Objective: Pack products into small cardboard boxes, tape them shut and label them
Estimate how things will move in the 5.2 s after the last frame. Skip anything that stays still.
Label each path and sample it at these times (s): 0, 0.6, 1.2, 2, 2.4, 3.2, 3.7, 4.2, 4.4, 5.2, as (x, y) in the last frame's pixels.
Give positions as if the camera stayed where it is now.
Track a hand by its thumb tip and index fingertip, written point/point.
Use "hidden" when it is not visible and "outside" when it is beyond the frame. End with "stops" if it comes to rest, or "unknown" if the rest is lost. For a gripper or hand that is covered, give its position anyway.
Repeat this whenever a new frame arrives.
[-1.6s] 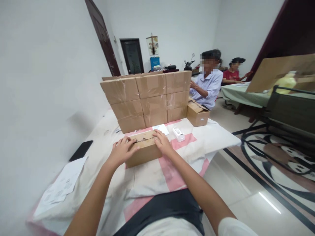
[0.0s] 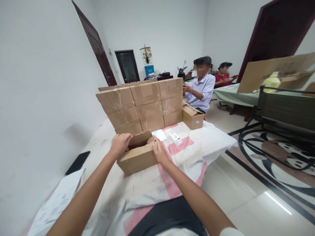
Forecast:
left hand: (131, 137)/(131, 140) (135, 146)/(135, 150) (131, 147)/(132, 150) (138, 160)/(137, 148) (181, 147)/(178, 135) (181, 141)/(170, 130) stops
right hand: (153, 145)/(153, 136) (153, 146)/(153, 137) (153, 145)/(153, 137) (180, 136)/(179, 138) (177, 134)/(177, 138) (177, 136)/(179, 138) (178, 137)/(180, 142) (178, 138)/(180, 142) (178, 138)/(179, 142) (181, 137)/(183, 143)

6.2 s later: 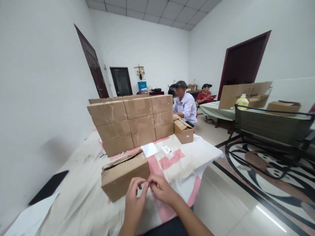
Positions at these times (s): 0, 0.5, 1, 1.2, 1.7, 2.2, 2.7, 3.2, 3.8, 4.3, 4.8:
long brown cardboard box: (125, 174) (125, 174) (128, 176) (127, 173) (128, 174) (127, 174) (128, 173) (124, 174) (100, 178) (103, 179) (103, 179)
white sheet of labels: (149, 149) (149, 149) (149, 149) (149, 149) (149, 149) (149, 149) (149, 149) (149, 149) (147, 150) (144, 152) (149, 158)
strip of clear tape: (147, 183) (143, 185) (131, 165) (133, 158) (139, 156) (140, 156) (138, 155) (137, 159) (137, 159) (137, 159) hidden
left hand: (146, 183)/(146, 182) (138, 189)/(141, 190) (131, 165)/(129, 168) (133, 156)/(131, 154) (137, 156)/(136, 152) (138, 156)/(136, 151) (135, 154)/(134, 152) (122, 181)/(121, 157) (139, 165)/(139, 156) (151, 171)/(154, 168) (146, 165)/(143, 158)
right hand: (152, 186)/(147, 189) (154, 169)/(151, 163) (139, 159)/(136, 156) (140, 159)/(139, 153) (140, 159)/(142, 153) (141, 158)/(142, 153) (142, 156)/(143, 152) (149, 154)/(154, 149) (155, 155)/(157, 148) (152, 155)/(154, 150) (158, 165)/(160, 157)

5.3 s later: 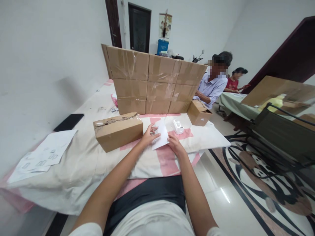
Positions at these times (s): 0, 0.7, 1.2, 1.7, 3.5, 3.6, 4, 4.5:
white sheet of labels: (160, 134) (166, 135) (167, 137) (168, 129) (174, 133) (174, 134) (174, 134) (172, 131)
left hand: (160, 134)/(155, 124) (163, 143)/(165, 134) (162, 141)/(166, 135) (155, 133)/(155, 121) (162, 135)/(163, 132) stops
right hand: (167, 139)/(165, 136) (163, 138)/(163, 133) (165, 139)/(166, 133) (169, 135)/(169, 131) unknown

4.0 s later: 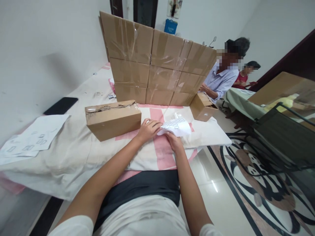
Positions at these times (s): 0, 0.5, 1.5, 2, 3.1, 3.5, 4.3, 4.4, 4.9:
white sheet of labels: (176, 128) (175, 125) (171, 123) (160, 124) (161, 115) (160, 114) (160, 112) stops
left hand: (161, 128)/(163, 125) (161, 129)/(164, 125) (159, 127)/(159, 126) (154, 122)/(155, 124) (160, 130)/(157, 133) (160, 129)/(157, 133) (159, 130)/(158, 133) (158, 129)/(157, 133) (159, 132)/(158, 135)
right hand: (166, 133)/(167, 126) (167, 131)/(167, 127) (166, 132)/(167, 125) (164, 123)/(168, 116) (154, 109)/(155, 107) (153, 108)/(156, 104) (159, 110)/(159, 107) (158, 111)/(159, 108) (156, 110)/(158, 107)

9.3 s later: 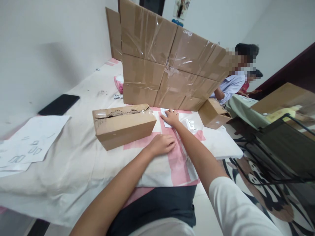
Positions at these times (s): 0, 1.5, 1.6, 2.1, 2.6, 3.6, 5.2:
long brown cardboard box: (124, 126) (124, 126) (124, 126) (124, 126) (124, 126) (130, 132) (138, 144)
small white label sticker: hidden hidden hidden hidden (174, 137) (170, 140) (166, 144)
left hand: (174, 143)/(171, 147) (175, 145)/(171, 148) (175, 145)/(171, 148) (174, 144)/(171, 147) (173, 136)/(170, 142) (139, 133)/(140, 113) (144, 152)/(150, 130)
right hand: (161, 115)/(164, 113) (165, 115)/(166, 113) (165, 116)/(166, 113) (165, 114)/(166, 113) (174, 138)/(171, 139) (172, 142)/(168, 138) (168, 146)/(164, 145)

